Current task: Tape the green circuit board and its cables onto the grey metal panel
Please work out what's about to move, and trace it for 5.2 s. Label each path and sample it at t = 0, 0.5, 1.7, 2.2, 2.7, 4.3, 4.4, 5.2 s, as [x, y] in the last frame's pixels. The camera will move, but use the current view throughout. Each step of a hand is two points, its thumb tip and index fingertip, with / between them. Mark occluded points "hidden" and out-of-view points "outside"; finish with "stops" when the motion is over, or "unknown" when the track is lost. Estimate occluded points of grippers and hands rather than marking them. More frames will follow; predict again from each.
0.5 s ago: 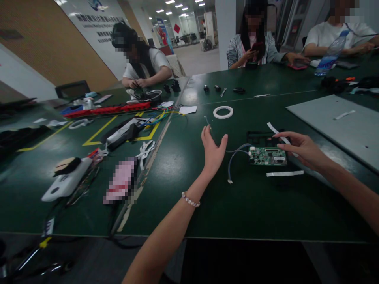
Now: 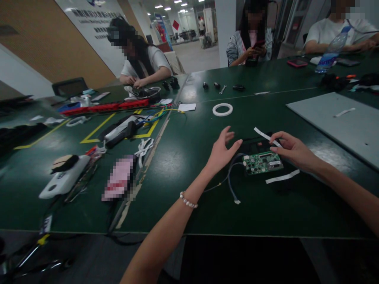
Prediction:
green circuit board on black bracket with cables: [262, 162] [258, 162] [249, 165] [256, 158] [249, 153] [250, 158] [250, 159] [253, 159]
white tape strip: [267, 137] [257, 139] [216, 162] [215, 160] [209, 157] [213, 158] stops
white tape strip: [345, 112] [345, 112] [345, 112] [345, 112] [345, 112] [331, 113] [338, 112] [195, 175]
white tape strip: [282, 177] [278, 173] hidden [274, 166] [283, 162] [278, 168] stops
left hand: [240, 142]/[234, 128] [243, 149]/[244, 146] [241, 149]/[241, 145] [240, 145]/[238, 142] [234, 140]/[232, 137] [236, 144]/[234, 141] stops
right hand: [273, 151]/[269, 140] [269, 148]/[268, 150] [235, 153]/[243, 156] unknown

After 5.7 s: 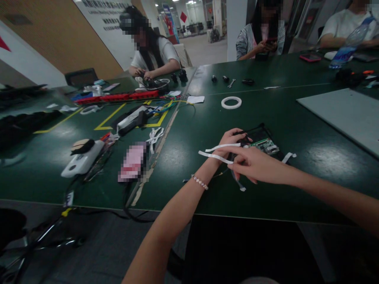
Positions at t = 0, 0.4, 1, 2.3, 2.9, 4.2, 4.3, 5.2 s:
green circuit board on black bracket with cables: [263, 148] [259, 148] [261, 147] [265, 151] [266, 151] [270, 154] [271, 155] [236, 133]
grey metal panel: [347, 118] [347, 118] [357, 115] [279, 124] hidden [257, 133] stops
white tape strip: [223, 146] [221, 145] [221, 144] [224, 146] [224, 146] [224, 146] [224, 146] [197, 133]
white tape strip: [216, 157] [215, 156] [216, 153] [220, 156] [221, 157] [226, 158] [226, 158] [200, 146]
white tape strip: [288, 157] [285, 159] [284, 158] [288, 160] [287, 160] [289, 160] [289, 160] [337, 106]
white tape roll: [231, 103] [231, 103] [231, 103] [216, 100] stops
left hand: [247, 135]/[246, 134] [245, 134]/[245, 131] [245, 134]/[244, 130] [249, 135]/[249, 134] [250, 135]/[250, 135] [252, 139]/[252, 139] [251, 139]/[252, 139] [216, 119]/[216, 119]
right hand: [231, 166]/[217, 148] [334, 128]/[350, 117] [340, 138]/[336, 127] [275, 141]/[263, 132] unknown

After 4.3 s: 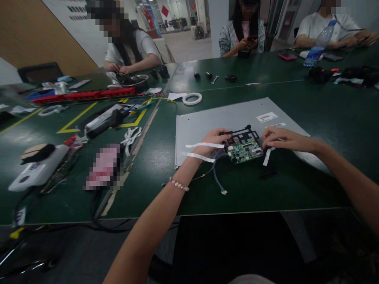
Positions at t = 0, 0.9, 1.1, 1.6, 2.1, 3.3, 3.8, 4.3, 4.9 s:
green circuit board on black bracket with cables: [245, 151] [206, 130] [201, 129] [206, 136] [205, 139] [225, 142] [225, 148] [225, 148] [228, 149]
grey metal panel: [237, 130] [239, 131] [238, 131] [239, 137] hidden [243, 145] [242, 145] [241, 151] [242, 151]
white tape strip: [205, 145] [175, 133] [171, 133] [166, 133] [166, 134] [191, 141] [171, 135] [173, 142] [187, 145]
white tape strip: [201, 157] [178, 147] [173, 145] [161, 146] [159, 148] [186, 154] [167, 146] [158, 152] [180, 155]
white tape strip: [268, 155] [308, 102] [304, 103] [309, 104] hidden [304, 106] [301, 108] [303, 106] [298, 108]
left hand: [232, 137]/[233, 136] [195, 117]/[195, 117] [189, 120]/[188, 121] [192, 128]/[192, 131] [193, 131]/[192, 133] [211, 129]/[208, 122] [190, 124]/[180, 120] [211, 149]/[211, 126] [218, 163]/[226, 133]
right hand: [269, 147]/[264, 152] [302, 108]/[305, 102] [296, 111]/[301, 103] [301, 117]/[307, 107] unknown

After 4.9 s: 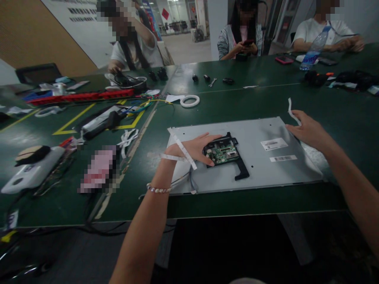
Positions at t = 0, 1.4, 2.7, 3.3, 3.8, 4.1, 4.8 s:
green circuit board on black bracket with cables: [223, 152] [229, 150] [233, 149] stops
white tape strip: [182, 148] [183, 146] [176, 146] [186, 145] [222, 174] [214, 175] [219, 179]
white tape strip: [175, 158] [166, 156] [159, 155] [170, 157] [214, 189] [207, 192] [209, 194]
white tape strip: [293, 112] [244, 135] [223, 149] [227, 135] [251, 157] [251, 157] [258, 163]
left hand: [213, 166]/[222, 136] [219, 132]/[223, 127] [214, 144]/[209, 147] [224, 137]/[220, 141] [247, 158]/[243, 167] [243, 150]/[239, 160] [256, 167]/[256, 178]
right hand: [287, 126]/[291, 112] [250, 141]/[244, 139] [219, 152]/[215, 153] [233, 136]/[233, 138] [258, 154]/[255, 144] [263, 153]/[257, 145] [262, 161]/[256, 154]

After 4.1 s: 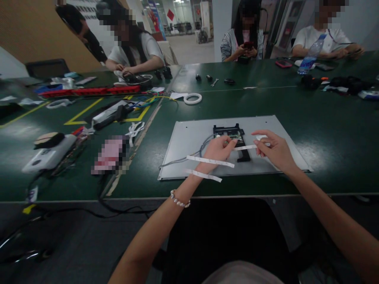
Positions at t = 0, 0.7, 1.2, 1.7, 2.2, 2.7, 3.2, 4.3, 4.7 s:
white tape strip: [211, 161] [215, 164] [212, 165] [221, 167] [223, 166] [212, 164] [219, 164] [237, 130] [235, 118]
white tape strip: [204, 175] [206, 177] [205, 179] [217, 180] [219, 180] [209, 179] [211, 176] [208, 152] [207, 152]
left hand: [237, 140]/[234, 149] [248, 154]/[248, 165] [244, 153]/[245, 153] [239, 149]/[234, 154] [240, 152]/[233, 150] [229, 154]/[225, 155] [233, 148]/[231, 153] [233, 128]/[236, 127] [227, 120]/[228, 114]
right hand: [254, 142]/[250, 136] [253, 149]/[249, 145] [253, 150]/[249, 149] [255, 147]/[252, 141] [250, 150]/[253, 144] [253, 155]/[252, 151] [244, 164]/[245, 160] [245, 133]/[242, 133] [246, 125]/[245, 123]

